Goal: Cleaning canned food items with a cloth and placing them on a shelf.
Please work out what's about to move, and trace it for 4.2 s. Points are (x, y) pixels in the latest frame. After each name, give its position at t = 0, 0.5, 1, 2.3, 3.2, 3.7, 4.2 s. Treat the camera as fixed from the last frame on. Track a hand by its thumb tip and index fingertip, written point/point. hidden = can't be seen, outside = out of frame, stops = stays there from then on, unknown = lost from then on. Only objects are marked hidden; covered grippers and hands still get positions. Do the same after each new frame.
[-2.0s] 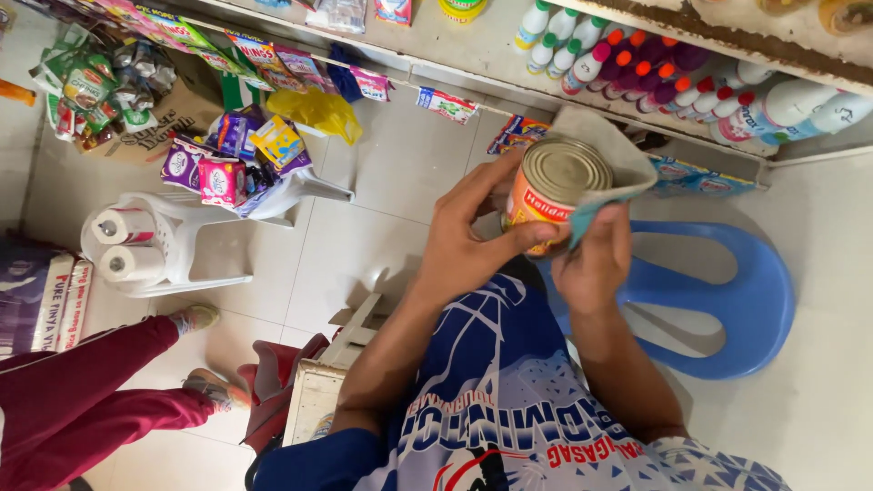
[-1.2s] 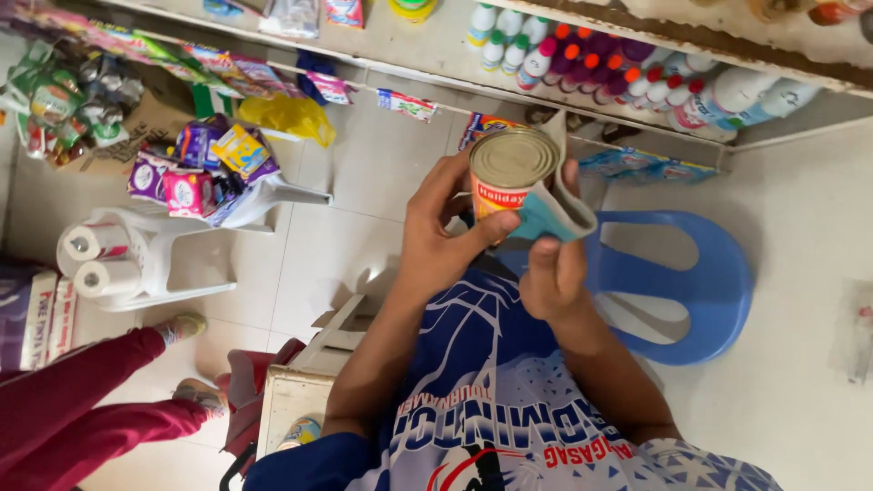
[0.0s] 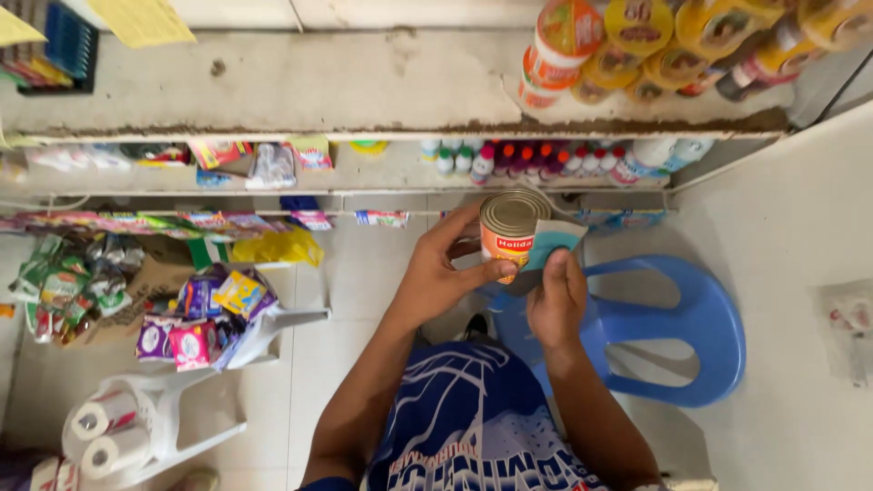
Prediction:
orange Holiday beef loaf can: (509, 235) outside outside outside outside outside outside
teal and grey cloth: (552, 243) (543, 259) (560, 247) (544, 251) (535, 238) (543, 278) (552, 325)
left hand: (523, 274)/(501, 201) (492, 17)/outside outside outside outside outside (567, 286)/(576, 185)
right hand: (564, 260)/(535, 255) (573, 259)/(546, 260) (592, 255)/(564, 230) (582, 249)/(560, 248) (542, 261)/(555, 238) unknown

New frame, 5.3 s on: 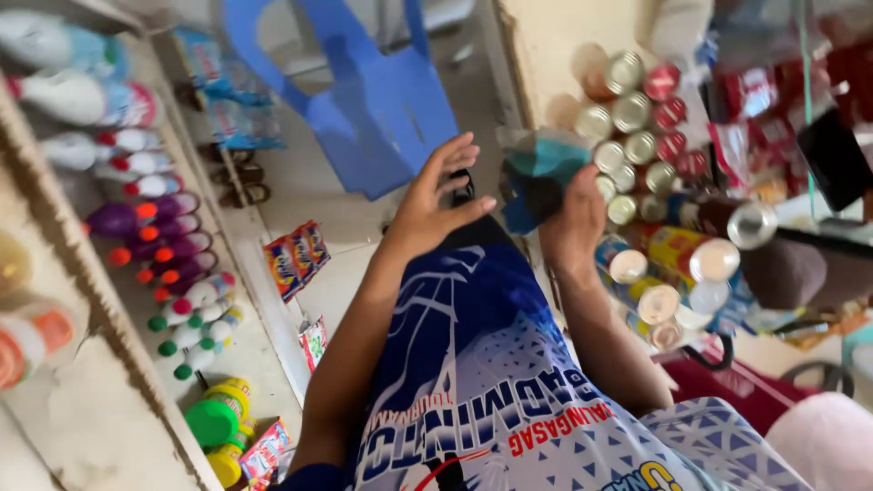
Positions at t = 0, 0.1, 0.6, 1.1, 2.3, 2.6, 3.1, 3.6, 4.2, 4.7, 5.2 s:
teal and grey cloth: (540, 172) (574, 171) (609, 155) (590, 181) (386, 280) (213, 363) (170, 397) outside outside outside outside
orange Holiday beef loaf can: (591, 124) (591, 124) (508, 140) (470, 142) (252, 339) outside outside outside outside outside outside
left hand: (492, 207)/(466, 139) (497, 193)/(478, 141) (497, 168)/(508, 128) (497, 172)/(466, 133) (348, 329)/(284, 250) outside/(91, 427) outside outside outside outside outside
right hand: (593, 170)/(555, 180) (625, 168)/(585, 176) (647, 160)/(629, 153) (605, 204)/(601, 206) (378, 306)/(370, 218) (239, 404)/(189, 342) (224, 424)/(170, 398) outside outside outside outside

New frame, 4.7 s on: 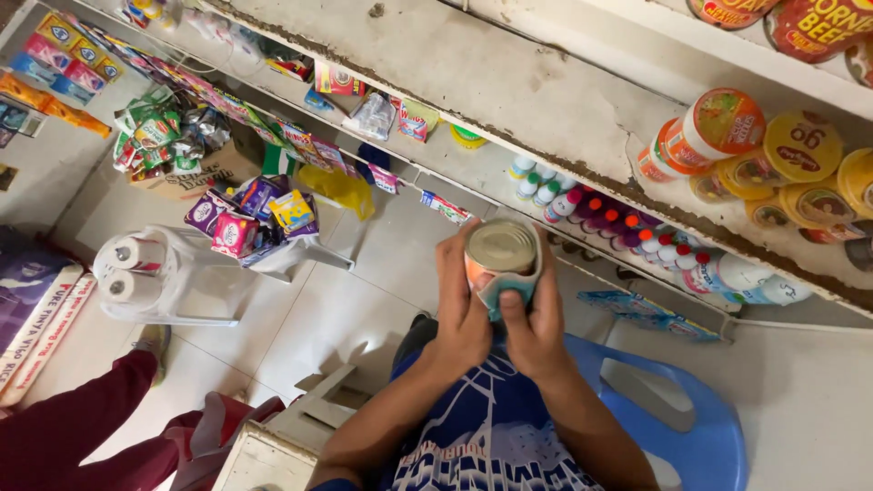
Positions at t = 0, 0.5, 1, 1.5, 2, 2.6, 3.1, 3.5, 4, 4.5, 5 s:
teal and grey cloth: (513, 285) (457, 294) (427, 288) (408, 295) (447, 294) (456, 311) (448, 283) (441, 287) (435, 301) (444, 307) (447, 320)
orange Holiday beef loaf can: (499, 255) (446, 255) (419, 243) (408, 237) (424, 258) (431, 272) (419, 276) (415, 280) (414, 296) (429, 317) (440, 332)
left hand: (484, 275)/(473, 218) (439, 268)/(427, 211) (411, 259)/(402, 199) (396, 254)/(392, 191) (404, 263)/(394, 197) (429, 319)/(422, 221) (438, 324)/(410, 230) (445, 318)/(408, 246) (429, 341)/(419, 263) (428, 312)/(461, 275) (444, 292)/(467, 301)
right hand: (490, 289)/(529, 224) (480, 267)/(484, 217) (442, 271)/(462, 217) (419, 270)/(450, 208) (425, 268)/(457, 212) (467, 319)/(478, 227) (436, 317)/(442, 248) (437, 290)/(433, 251) (434, 285)/(431, 284) (443, 290)/(443, 296) (449, 304)/(443, 309)

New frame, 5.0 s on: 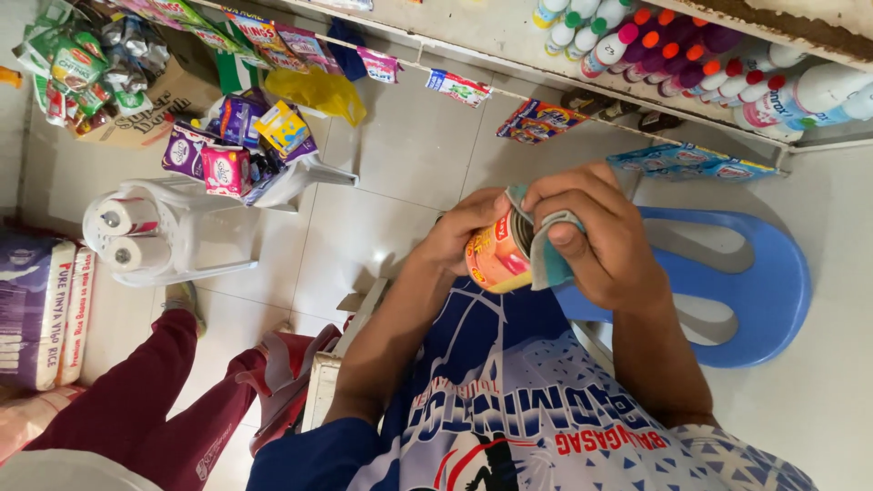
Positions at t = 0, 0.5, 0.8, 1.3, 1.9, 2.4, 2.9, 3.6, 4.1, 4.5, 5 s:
teal and grey cloth: (544, 243) (530, 260) (561, 240) (595, 204) (604, 205) (598, 191) (572, 217) (561, 228) (553, 204) (517, 221) (493, 226)
orange Holiday beef loaf can: (501, 251) (495, 264) (508, 252) (523, 209) (523, 171) (550, 206) (506, 163) (503, 165) (514, 202) (479, 190) (458, 200)
left hand: (498, 206)/(524, 210) (502, 210)/(511, 231) (507, 199)/(525, 213) (499, 186)/(532, 148) (524, 223)/(484, 134) (547, 266)/(505, 165) (565, 224)/(469, 106) (549, 231)/(470, 111) (540, 274)/(479, 151) (482, 249)/(441, 143) (462, 257)/(423, 153)
right hand: (551, 225)/(529, 230) (553, 277)/(527, 266) (613, 250)/(558, 244) (650, 155)/(603, 151) (689, 191)/(618, 139) (640, 225)/(593, 137) (623, 245)/(570, 140) (640, 240)/(575, 150) (569, 237)/(590, 130) (495, 256)/(525, 135) (467, 260)/(473, 144)

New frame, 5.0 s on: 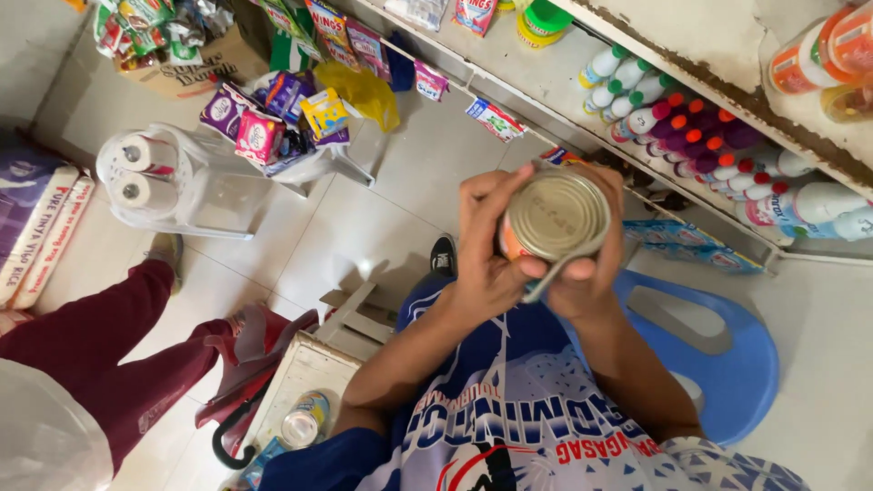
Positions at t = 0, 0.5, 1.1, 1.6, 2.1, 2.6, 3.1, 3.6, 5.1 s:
teal and grey cloth: (576, 251) (547, 269) (613, 245) (628, 185) (603, 207) (609, 227) (631, 226) (654, 239) (708, 238)
orange Holiday beef loaf can: (552, 218) (555, 218) (578, 214) (575, 202) (548, 195) (565, 207) (583, 220) (608, 221) (648, 235)
left hand: (547, 272)/(526, 168) (533, 263)/(523, 168) (544, 254)/(552, 164) (584, 254)/(547, 144) (550, 249)/(530, 135) (558, 257)/(545, 147) (581, 263)/(559, 162) (607, 267)/(588, 159) (674, 298)/(655, 175)
right hand: (548, 276)/(570, 171) (536, 294)/(579, 178) (597, 277)/(604, 178) (664, 211)/(604, 153) (588, 251)/(580, 144) (612, 257)/(596, 158) (641, 256)/(611, 164) (657, 269)/(650, 166) (731, 264)/(699, 187)

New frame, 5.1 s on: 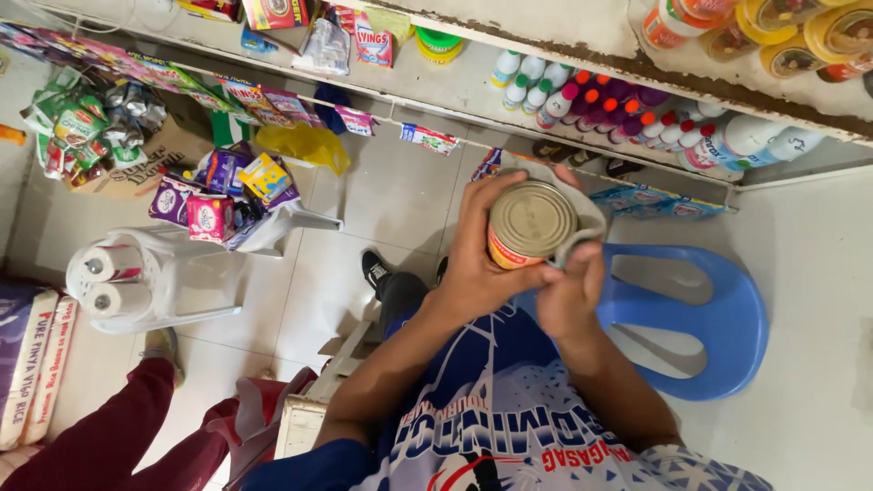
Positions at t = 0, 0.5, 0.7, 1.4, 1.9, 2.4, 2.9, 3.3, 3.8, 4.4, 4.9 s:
teal and grey cloth: (581, 215) (560, 230) (582, 231) (544, 255) (569, 232) (578, 232) (554, 242) (580, 233) (573, 220) (548, 226) (544, 230)
orange Holiday beef loaf can: (528, 225) (516, 204) (545, 225) (530, 207) (529, 228) (535, 227) (535, 210) (540, 223) (529, 205) (508, 207) (506, 204)
left hand: (564, 277)/(521, 171) (546, 273)/(509, 158) (538, 280)/(537, 170) (526, 246)/(524, 159) (527, 262)/(519, 171) (542, 263)/(528, 172) (529, 249)/(523, 162) (532, 259)/(536, 169) (539, 247)/(513, 158) (513, 249)/(489, 157) (510, 245)/(491, 155)
right hand: (600, 235)/(566, 171) (562, 260)/(570, 178) (601, 250)/(590, 163) (554, 259)/(575, 180) (576, 252)/(566, 168) (581, 258)/(575, 176) (557, 255)/(582, 176) (584, 256)/(585, 169) (565, 236)/(570, 166) (547, 223)/(552, 167) (545, 234)/(543, 165)

